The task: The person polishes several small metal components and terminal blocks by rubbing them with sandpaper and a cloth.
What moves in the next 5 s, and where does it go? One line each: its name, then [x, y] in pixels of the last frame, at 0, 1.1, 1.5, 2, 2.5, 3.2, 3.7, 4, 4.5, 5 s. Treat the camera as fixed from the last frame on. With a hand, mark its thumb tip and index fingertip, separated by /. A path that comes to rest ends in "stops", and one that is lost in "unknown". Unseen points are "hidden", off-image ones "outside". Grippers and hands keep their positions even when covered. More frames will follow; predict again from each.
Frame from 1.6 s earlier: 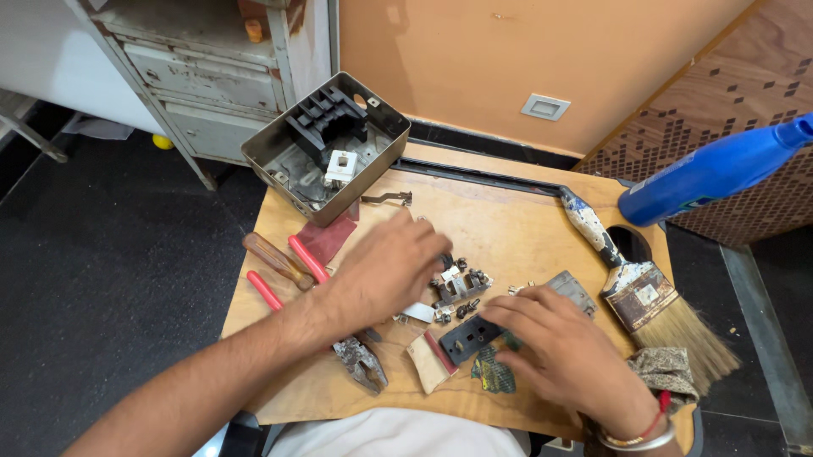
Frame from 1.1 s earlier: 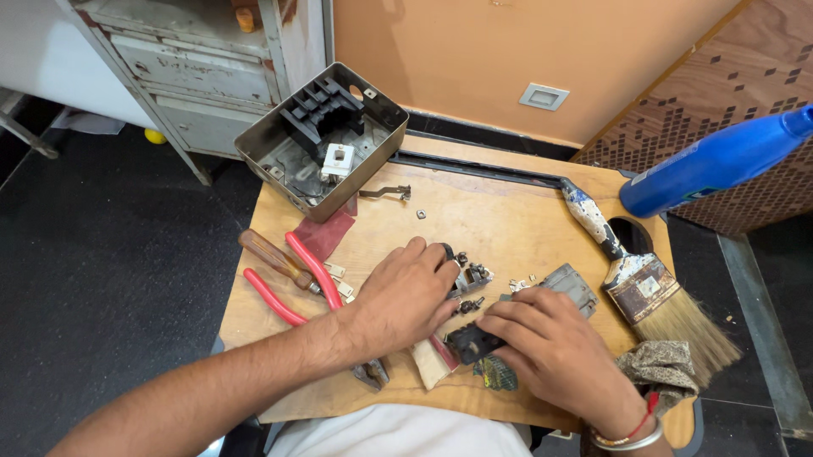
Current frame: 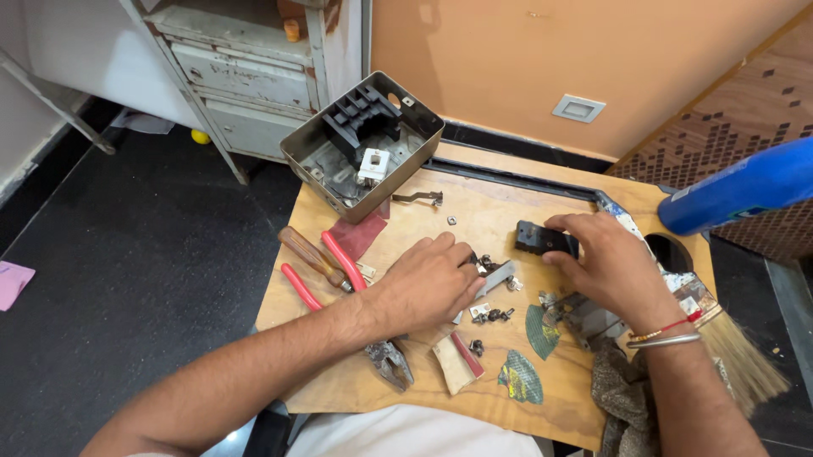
red sandpaper square: [356, 235] [388, 213] [526, 273] [566, 293] [532, 272] [562, 271] [559, 287] [540, 286] [559, 281] [552, 293]
left hand: [483, 288]/[461, 285] [377, 247]/[378, 244] [479, 289]/[477, 281] [489, 268]/[505, 243] [507, 274]/[508, 283] [539, 318]/[524, 209] [533, 311]/[548, 252] [536, 315]/[545, 257] [529, 295]/[542, 262] [518, 303]/[536, 277]
right hand: [548, 259]/[554, 227] [538, 271]/[545, 251] [581, 285]/[585, 257] [564, 309]/[584, 305] [593, 324]/[563, 310] [551, 307]/[568, 255] [543, 310]/[574, 257] [548, 302]/[567, 265] [552, 298]/[555, 257] [531, 297]/[549, 275]

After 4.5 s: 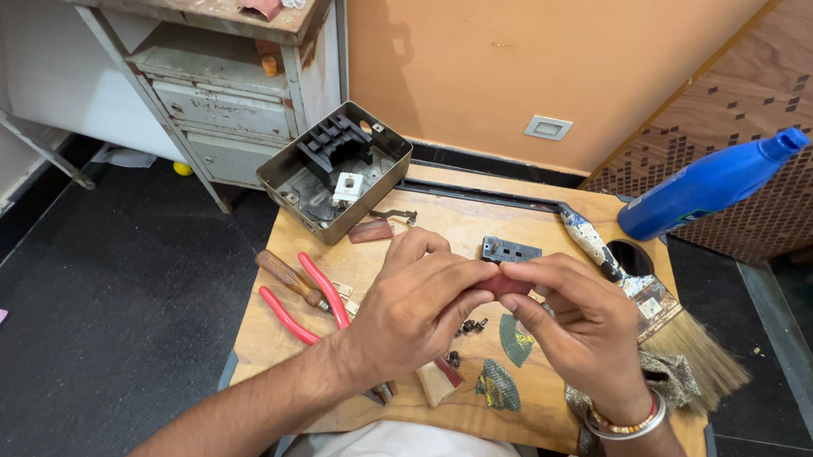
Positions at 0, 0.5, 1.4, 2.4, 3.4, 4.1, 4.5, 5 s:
red sandpaper square: [503, 284] [496, 295] [480, 292] [483, 297] [489, 290] [506, 296] [488, 302] [483, 296]
wooden-handled screwdriver: [292, 279] [292, 279] [297, 293] [260, 278] [237, 264] [396, 284] [410, 286] [398, 284]
left hand: [482, 299]/[488, 268] [473, 307]/[484, 282] [287, 293]/[307, 255] [233, 279]/[263, 266] [215, 278]/[231, 269] [402, 296]/[375, 287] [417, 303]/[387, 288] [406, 300]/[375, 280]
right hand: [508, 302]/[507, 264] [488, 302]/[501, 280] [488, 299]/[489, 284] [489, 302]/[492, 286] [492, 297]/[499, 281] [518, 298]/[521, 270] [501, 303]/[505, 281] [501, 301]/[505, 281]

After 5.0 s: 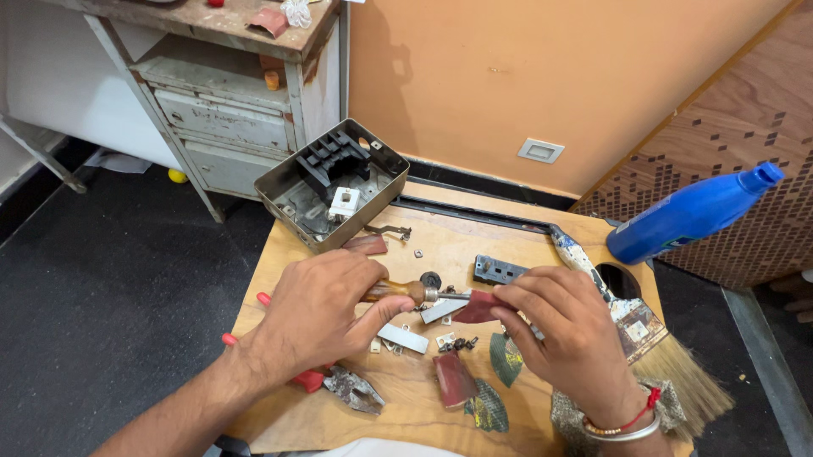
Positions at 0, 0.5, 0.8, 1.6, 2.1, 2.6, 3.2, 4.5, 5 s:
red sandpaper square: [480, 307] [486, 318] [484, 323] [499, 323] [494, 309] [500, 313] [500, 316] [505, 305] hidden
wooden-handled screwdriver: [400, 292] [400, 297] [419, 324] [349, 300] [336, 297] [348, 294] [346, 286] [350, 275] [345, 278]
left hand: [406, 308]/[376, 288] [406, 315]/[382, 286] [429, 345]/[423, 316] [467, 337]/[467, 316] [475, 319]/[462, 304] [483, 325]/[467, 308] [460, 332]/[457, 312] [471, 313]/[476, 298] [478, 309]/[474, 293]
right hand: [497, 312]/[502, 293] [500, 325]/[501, 309] [491, 330]/[493, 317] [502, 340]/[500, 315] [503, 332]/[511, 303] [508, 317]/[520, 303] [508, 320]/[521, 320] [504, 316]/[513, 296] [500, 313]/[506, 295]

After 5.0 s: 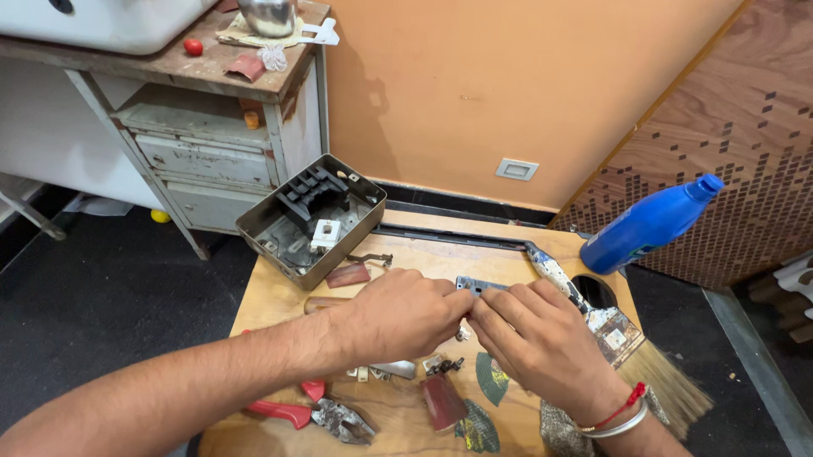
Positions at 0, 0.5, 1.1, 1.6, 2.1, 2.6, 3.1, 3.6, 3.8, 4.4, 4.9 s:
red sandpaper square: hidden hidden [481, 308] [469, 307] [477, 307] [486, 310] [484, 312] [487, 320] [489, 326] [490, 313] [481, 323]
wooden-handled screwdriver: [327, 305] [345, 286] [349, 279] [341, 295] [333, 313] [345, 312] [337, 318] [340, 317] [341, 317] [344, 316] [335, 321]
left hand: [456, 326]/[452, 311] [444, 325]/[457, 307] [448, 321]/[453, 309] [462, 319]/[450, 314] [468, 320]/[456, 314] [461, 324]/[457, 314] [469, 327]/[456, 315] [479, 336]/[463, 336] [475, 340]/[457, 340] [473, 330]/[459, 319] [460, 339]/[446, 327]
right hand: [475, 328]/[479, 311] [480, 322]/[489, 315] [486, 329]/[485, 311] [483, 323]/[481, 290] [478, 301]/[492, 298] [490, 313]/[510, 314] [486, 324]/[494, 303] [493, 324]/[498, 304] [490, 328]/[500, 310] [491, 323]/[504, 320] [481, 334]/[492, 321]

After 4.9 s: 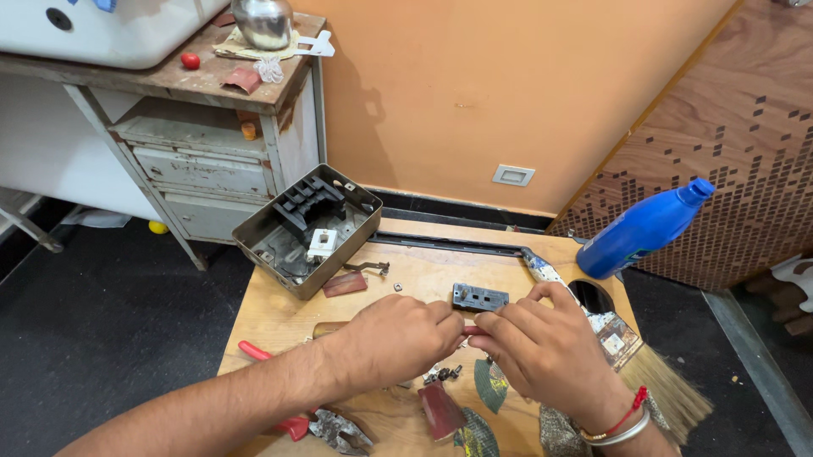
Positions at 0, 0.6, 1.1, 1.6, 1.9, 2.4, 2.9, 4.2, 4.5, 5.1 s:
red sandpaper square: [473, 330] [468, 338] [471, 334] [473, 334] [475, 333] [505, 317] [595, 292] hidden hidden [460, 254]
wooden-handled screwdriver: [329, 330] [323, 333] [318, 335] [319, 334] [320, 335] [355, 321] [384, 310] [286, 311] stops
gray-brown patterned cloth: [561, 433] [561, 433] [561, 433] [561, 433] [561, 433] [561, 433] [561, 433] [561, 433] [563, 425] [440, 368]
left hand: [453, 346]/[439, 335] [468, 351]/[457, 350] [463, 350]/[444, 337] [460, 349]/[439, 334] [456, 348]/[442, 334] [482, 338]/[487, 318] [394, 321]/[378, 317] [420, 361]/[398, 336] [418, 346]/[410, 333] [440, 364]/[442, 330]
right hand: [472, 341]/[483, 328] [470, 344]/[484, 323] [471, 343]/[485, 323] [474, 343]/[488, 326] [482, 345]/[490, 327] [497, 328]/[486, 302] [582, 295]/[571, 278] [579, 378]/[584, 343] [585, 379]/[589, 354] [451, 273]/[466, 233]

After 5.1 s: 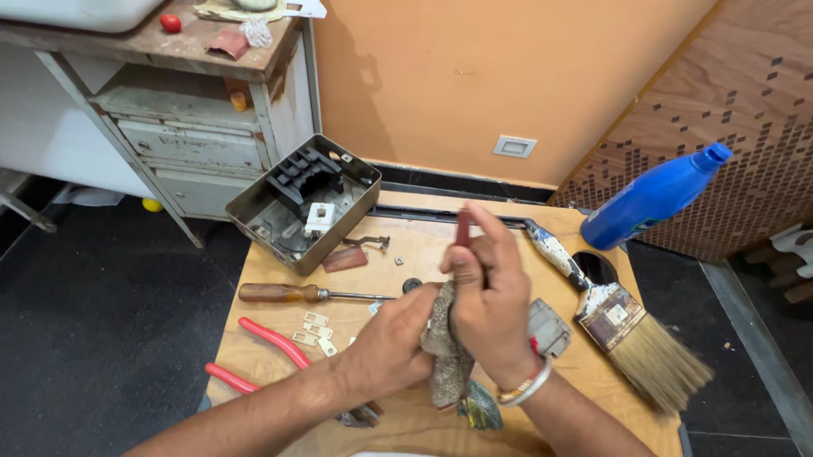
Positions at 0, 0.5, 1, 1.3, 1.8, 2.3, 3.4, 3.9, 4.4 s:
red sandpaper square: [464, 228] [521, 215] [493, 215] [474, 215] [488, 200] [465, 235] [508, 213] [508, 226] [492, 233]
gray-brown patterned cloth: [446, 349] [486, 304] [449, 290] [446, 283] [478, 303] [423, 254] [457, 264] [457, 267] [471, 284]
silver rectangular metal bar: hidden [470, 310] [446, 287] [434, 276] hidden hidden [461, 294] [452, 303] [453, 302]
left hand: [443, 342]/[444, 307] [439, 324]/[450, 301] [452, 283]/[451, 280] [445, 283]/[446, 271] [441, 331]/[468, 314] [438, 290]/[431, 271] [465, 321]/[442, 299] [458, 314]/[444, 295] [454, 319]/[449, 294]
right hand: [454, 248]/[470, 206] [520, 213]/[523, 183] [479, 233]/[493, 197] [472, 232]/[481, 194] [481, 219]/[483, 187] [458, 249]/[472, 212] [502, 228]/[509, 193] [500, 242]/[512, 208] [490, 249]/[490, 220]

